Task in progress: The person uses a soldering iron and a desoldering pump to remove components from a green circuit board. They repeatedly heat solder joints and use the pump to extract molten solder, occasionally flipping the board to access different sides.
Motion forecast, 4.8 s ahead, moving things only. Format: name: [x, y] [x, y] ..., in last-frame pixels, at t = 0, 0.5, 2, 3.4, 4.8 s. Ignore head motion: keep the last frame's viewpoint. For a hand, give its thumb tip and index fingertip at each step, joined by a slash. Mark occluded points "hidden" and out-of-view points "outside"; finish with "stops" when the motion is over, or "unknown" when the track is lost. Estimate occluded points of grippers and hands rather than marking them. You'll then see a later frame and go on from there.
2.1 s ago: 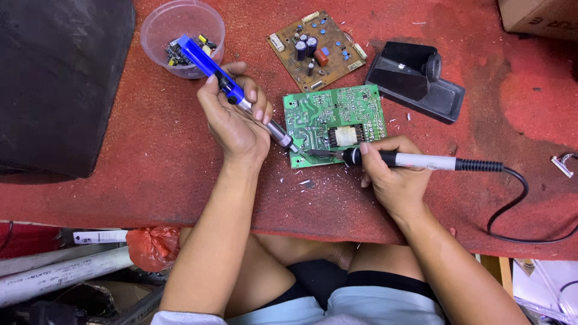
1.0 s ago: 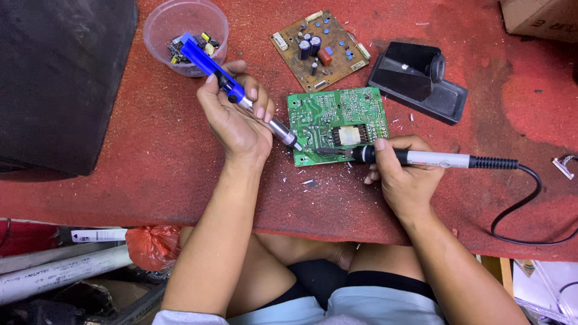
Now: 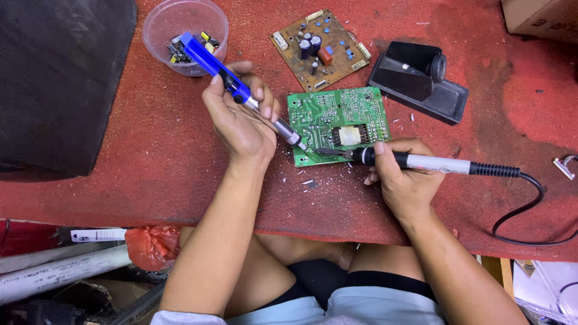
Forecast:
blue and silver desoldering pump: [243, 94] [256, 94] [236, 106] [229, 93] [263, 100]
left hand: [218, 77]/[248, 64] [231, 77]/[262, 65] [176, 71]/[237, 107] [205, 77]/[232, 63] [241, 82]/[269, 72]
right hand: [376, 143]/[379, 148] [373, 148]/[377, 151] [381, 148]/[384, 155] [379, 151]/[383, 159] [374, 155]/[378, 161]

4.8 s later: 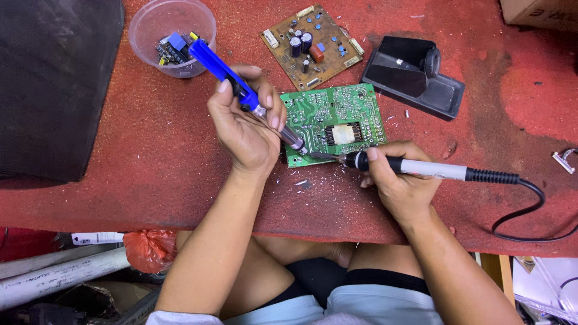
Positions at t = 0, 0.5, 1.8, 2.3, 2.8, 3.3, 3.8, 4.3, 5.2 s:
blue and silver desoldering pump: [250, 99] [315, 109] [211, 93] [214, 90] [233, 69] [254, 60] [280, 118] [298, 119] [274, 52]
grey and black soldering iron: [409, 166] [445, 156] [418, 158] [448, 151] [435, 125] [450, 115] [496, 123] [486, 124] [487, 102]
green circuit board: [332, 125] [332, 125] [332, 125] [332, 125] [332, 125] [341, 120] [351, 117] [356, 116] [351, 123]
left hand: [227, 82]/[255, 71] [318, 133]/[325, 86] [190, 75]/[186, 42] [204, 74]/[218, 63] [261, 71]/[268, 74] [283, 95]/[282, 78] [286, 115]/[296, 104] [298, 115]/[309, 108] [295, 96]/[291, 87]
right hand: [367, 152]/[371, 158] [409, 133]/[407, 139] [381, 141]/[385, 149] [416, 130]/[418, 120] [393, 112]/[409, 93] [419, 93]/[423, 76] [490, 106]/[480, 84] [482, 109]/[470, 92] [484, 81]/[461, 72]

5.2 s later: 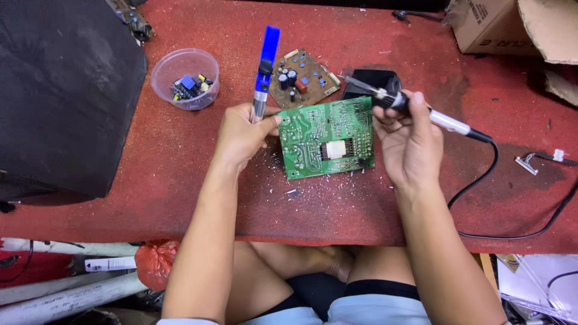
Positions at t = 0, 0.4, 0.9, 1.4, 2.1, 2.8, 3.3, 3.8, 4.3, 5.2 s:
blue and silver desoldering pump: [263, 86] [246, 76] [242, 52] [238, 83] [246, 87] [248, 84] [248, 84] [250, 85] [255, 86] [270, 94]
grey and black soldering iron: [424, 113] [410, 109] [402, 128] [396, 146] [383, 149] [378, 155] [375, 162] [372, 165] [367, 171] [367, 171]
left hand: [280, 118]/[278, 112] [262, 99]/[260, 100] [245, 53]/[249, 41] [218, 60]/[254, 89] [225, 66]/[275, 79] [227, 64]/[276, 79] [229, 64]/[275, 79] [231, 65]/[277, 80] [236, 65]/[281, 81] [259, 72]/[294, 106]
right hand: [418, 97]/[403, 92] [389, 94]/[382, 95] [377, 116]/[372, 127] [368, 137]/[369, 143] [354, 141]/[358, 149] [348, 146]/[352, 151] [345, 152]/[350, 159] [340, 155]/[347, 161] [335, 159]/[341, 163] [334, 159]/[340, 162]

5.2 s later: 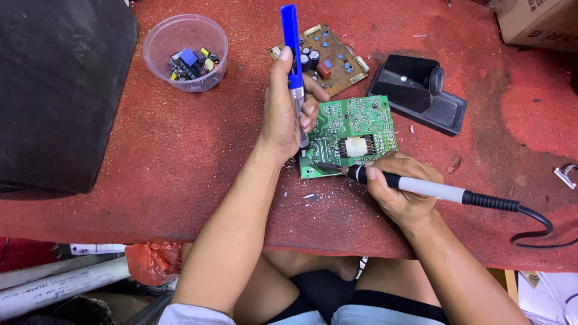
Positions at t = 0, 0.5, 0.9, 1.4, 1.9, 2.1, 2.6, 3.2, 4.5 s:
grey and black soldering iron: [407, 184] [408, 183] [409, 181] [416, 158] [417, 151] [417, 149] [415, 154] [417, 152] [401, 198]
right hand: [367, 166]/[374, 170] [368, 164]/[375, 173] [369, 164]/[376, 174] [381, 144]/[383, 153] [384, 136]/[382, 147] [384, 134]/[383, 146] [381, 140]/[381, 151] [385, 136]/[382, 148] [361, 178]/[370, 179]

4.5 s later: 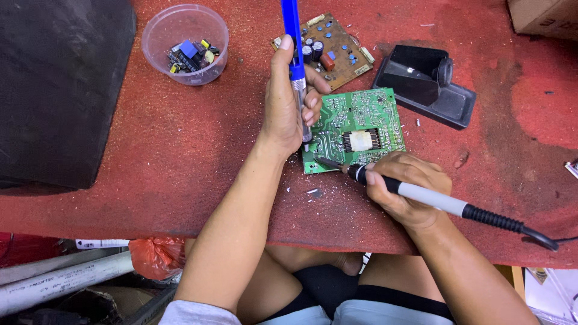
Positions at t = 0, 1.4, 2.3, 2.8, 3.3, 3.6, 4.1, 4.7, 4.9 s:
blue and silver desoldering pump: [297, 73] [294, 74] [321, 99] [328, 111] [235, 107] [220, 113] [231, 102] [236, 121] [232, 108]
grey and black soldering iron: [406, 190] [407, 195] [447, 182] [466, 177] [451, 180] [447, 177] stops
left hand: [285, 42]/[326, 89] [281, 42]/[322, 92] [311, 88]/[346, 130] [332, 129]/[339, 117] [168, 120]/[250, 119] [157, 103]/[231, 128] [212, 85]/[227, 68] [165, 91]/[230, 122] [199, 81]/[223, 61]
right hand: [366, 170]/[375, 171] [368, 173]/[377, 175] [408, 155]/[410, 164] [432, 147]/[431, 152] [412, 154]/[416, 159] [408, 151]/[411, 156] stops

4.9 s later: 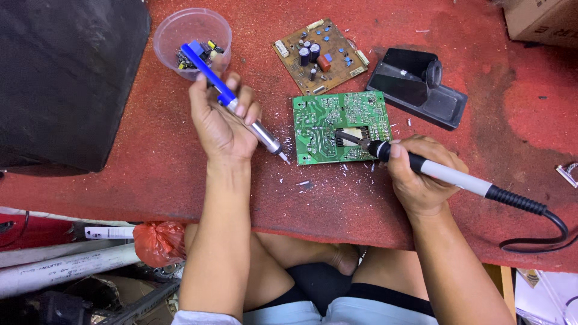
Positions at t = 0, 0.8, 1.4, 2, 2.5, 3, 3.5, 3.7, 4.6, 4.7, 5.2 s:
blue and silver desoldering pump: [231, 101] [241, 90] [240, 88] [240, 86] [245, 85] [248, 85] [248, 84] [249, 84] [251, 84] stops
grey and black soldering iron: [429, 168] [406, 172] [420, 166] [416, 142] [400, 148] [395, 148] stops
left hand: [201, 74]/[224, 58] [213, 76]/[237, 60] [213, 73]/[233, 58] [213, 72]/[229, 54] [219, 71]/[233, 53] [224, 72]/[236, 52] [224, 71]/[236, 52] [225, 71]/[237, 51] [227, 70]/[237, 51] stops
right hand: [390, 143]/[396, 149] [368, 153]/[374, 158] [382, 146]/[387, 152] [382, 126]/[387, 131] [366, 133]/[371, 135] [360, 136]/[366, 136] stops

